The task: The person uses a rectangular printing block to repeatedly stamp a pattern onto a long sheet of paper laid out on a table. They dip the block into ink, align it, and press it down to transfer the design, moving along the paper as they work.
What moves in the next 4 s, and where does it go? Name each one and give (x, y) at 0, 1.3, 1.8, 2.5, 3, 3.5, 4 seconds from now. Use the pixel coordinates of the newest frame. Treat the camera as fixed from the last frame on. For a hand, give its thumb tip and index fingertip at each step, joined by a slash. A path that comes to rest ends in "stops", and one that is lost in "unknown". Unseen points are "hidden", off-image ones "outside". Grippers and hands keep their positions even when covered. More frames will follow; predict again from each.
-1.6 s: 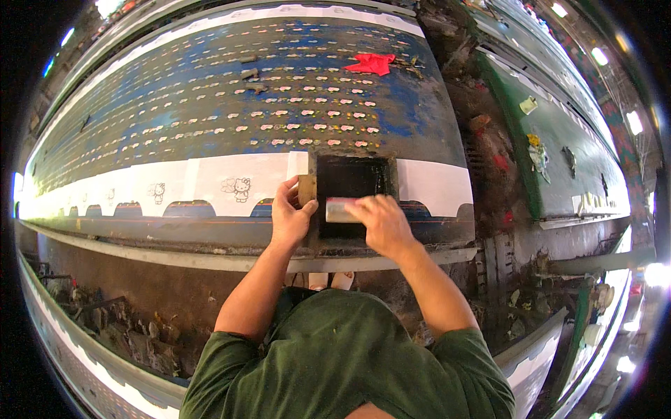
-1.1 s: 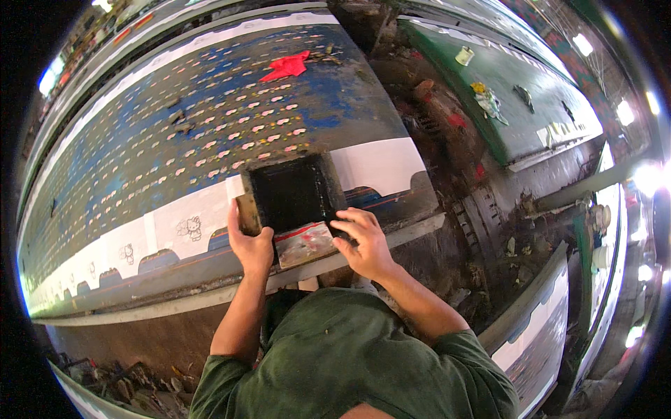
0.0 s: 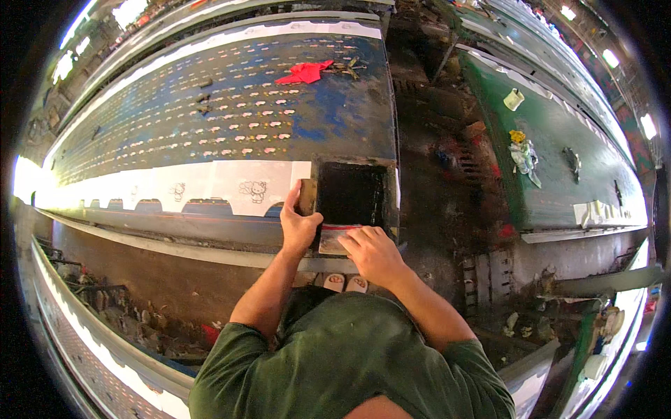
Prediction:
wooden printing screen frame with black ink: (351, 201) (345, 195) (389, 178) (429, 122) (432, 78) (448, 83) (468, 80)
squeegee with red edge: (340, 240) (344, 241) (392, 225) (432, 162) (430, 104) (449, 108) (476, 112)
yellow rag: (517, 136) (517, 136) (517, 136) (517, 136) (517, 136) (517, 136) (517, 156)
bundle of stained white rags: (524, 160) (524, 160) (524, 160) (524, 160) (544, 159) (543, 176) (544, 185)
left hand: (318, 215)/(300, 181) (313, 212)/(293, 183) (367, 209)/(337, 183) (415, 143)/(392, 116) (416, 79)/(399, 57) (437, 84)/(423, 63) (454, 89)/(435, 55)
right hand: (352, 254)/(343, 239) (355, 264)/(350, 240) (496, 254)/(498, 245) (493, 175)/(498, 157) (548, 165)/(559, 152) (553, 178)/(557, 166) (515, 169)/(512, 159)

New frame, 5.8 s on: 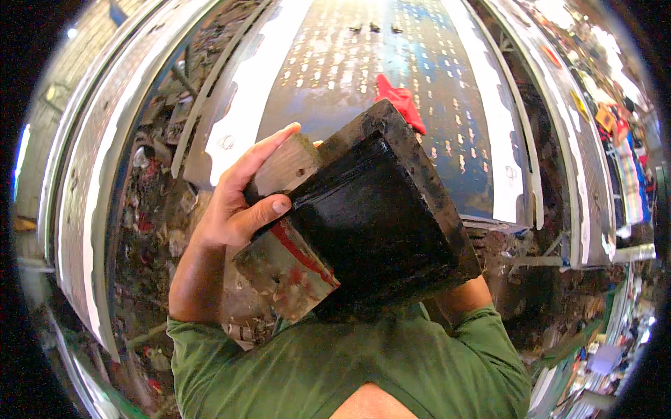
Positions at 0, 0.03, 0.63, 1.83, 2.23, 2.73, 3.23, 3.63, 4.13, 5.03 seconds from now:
wooden printing screen frame with black ink: (367, 220) (366, 219) (230, 199) (59, 294) (51, 293) (89, 359) (70, 340) (86, 325) stops
squeegee with red edge: (285, 270) (284, 272) (179, 263) (100, 328) (91, 323) (122, 366) (97, 340) (104, 326) (96, 332) (91, 318)
yellow rag: hidden hidden hidden hidden (150, 217) (71, 214) stops
left hand: (287, 206)/(283, 128) (285, 208)/(279, 130) (172, 206)/(162, 144) (89, 314)/(80, 305) (85, 321)/(79, 328) (121, 386)/(122, 407) (98, 350)/(89, 360) (106, 330)/(100, 336) stops
right hand: (370, 166)/(365, 157) (370, 166)/(364, 156) (299, 155)/(293, 149) (116, 262)/(118, 265) (97, 261)/(102, 268) (73, 258)/(72, 259) (88, 310)/(86, 303) (102, 303)/(100, 293) (104, 322)/(98, 325) (93, 308)/(94, 313)

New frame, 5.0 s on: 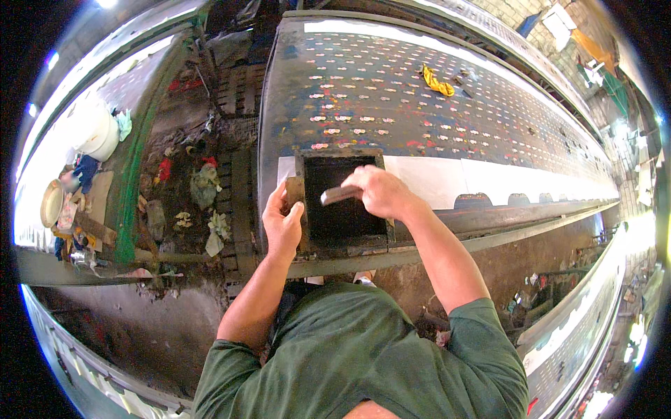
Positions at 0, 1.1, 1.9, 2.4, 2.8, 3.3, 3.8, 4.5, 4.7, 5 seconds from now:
squeegee with red edge: (344, 194) (344, 238) stops
left hand: (299, 204)/(286, 182) (277, 176)/(268, 161) (474, 221)/(479, 221) (530, 278)/(530, 271) (526, 299)/(530, 298) (525, 327)/(513, 340) (524, 324)/(520, 323) (503, 350)/(503, 357) (506, 357)/(499, 363) (525, 358)/(527, 353)
right hand: (359, 192)/(346, 189) (400, 257)/(401, 246) (486, 287)/(488, 278) (484, 330)/(489, 322) (486, 340)/(494, 334) (519, 352)/(541, 342) (520, 352)/(532, 341) (495, 370)/(512, 362) (504, 367)/(512, 360) (505, 361)/(520, 354)

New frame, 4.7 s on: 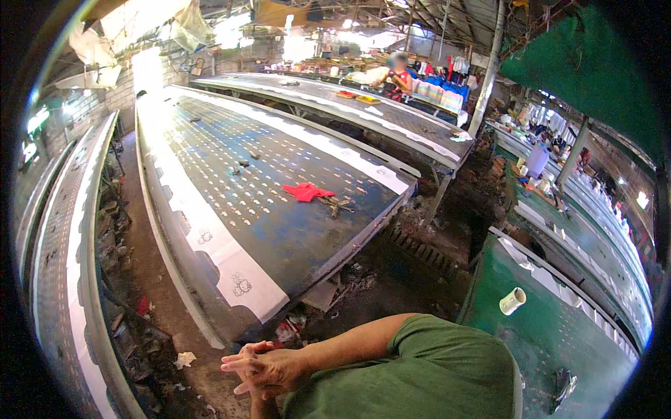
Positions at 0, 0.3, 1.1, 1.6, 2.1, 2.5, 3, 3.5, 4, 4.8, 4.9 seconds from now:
left hand: (243, 348)/(256, 343) (225, 350)/(219, 339) outside/(154, 417) outside (177, 408)/(174, 403) outside unknown
right hand: (255, 384)/(240, 376) (248, 397)/(226, 391) outside (230, 406)/(222, 403) (251, 393)/(244, 397) (225, 399)/(210, 410) outside unknown

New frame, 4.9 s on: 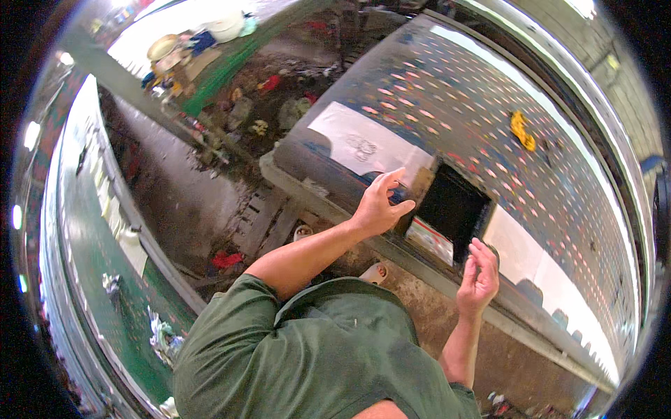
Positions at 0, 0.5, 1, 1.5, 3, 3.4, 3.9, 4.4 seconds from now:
wooden printing screen frame with black ink: (451, 209) (451, 209) (451, 209) (451, 209) (447, 210) (444, 211) (437, 215) (443, 207)
squeegee with red edge: (430, 240) (430, 240) (430, 240) (430, 240) (425, 238) (429, 235) (445, 203) (427, 238)
left hand: (410, 206)/(402, 170) (203, 146)/(202, 141) (181, 190)/(182, 189) (221, 118)/(224, 111) (416, 209)/(416, 168) (409, 191)/(405, 166) (403, 191)/(401, 167) (412, 187)/(415, 164)
right hand: (473, 258)/(472, 248) (337, 149)/(328, 144) (231, 128)/(220, 122) (227, 150)/(225, 140) (425, 268)/(431, 245) (440, 250)/(434, 234) (453, 220)/(446, 203) (424, 266)/(428, 241)

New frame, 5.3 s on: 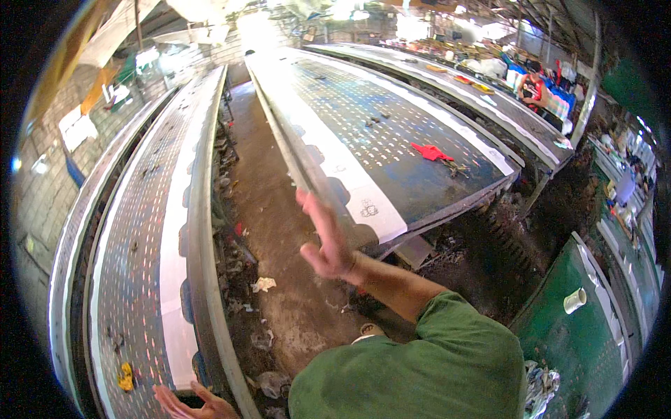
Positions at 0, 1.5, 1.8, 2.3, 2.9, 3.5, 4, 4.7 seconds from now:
left hand: (192, 378)/(163, 387) (319, 235)/(311, 210) (308, 219)/(301, 222) (291, 205)/(283, 220) (329, 174)/(310, 183) (344, 184)/(340, 167) (320, 191)/(309, 177) (382, 147)/(415, 167)
right hand: (301, 246)/(309, 193) (458, 208)/(464, 183) (528, 170)/(546, 177) (505, 170)/(518, 179) (552, 151)/(552, 97) (577, 207)/(599, 148) (398, 190)/(422, 161) (409, 178)/(440, 141)

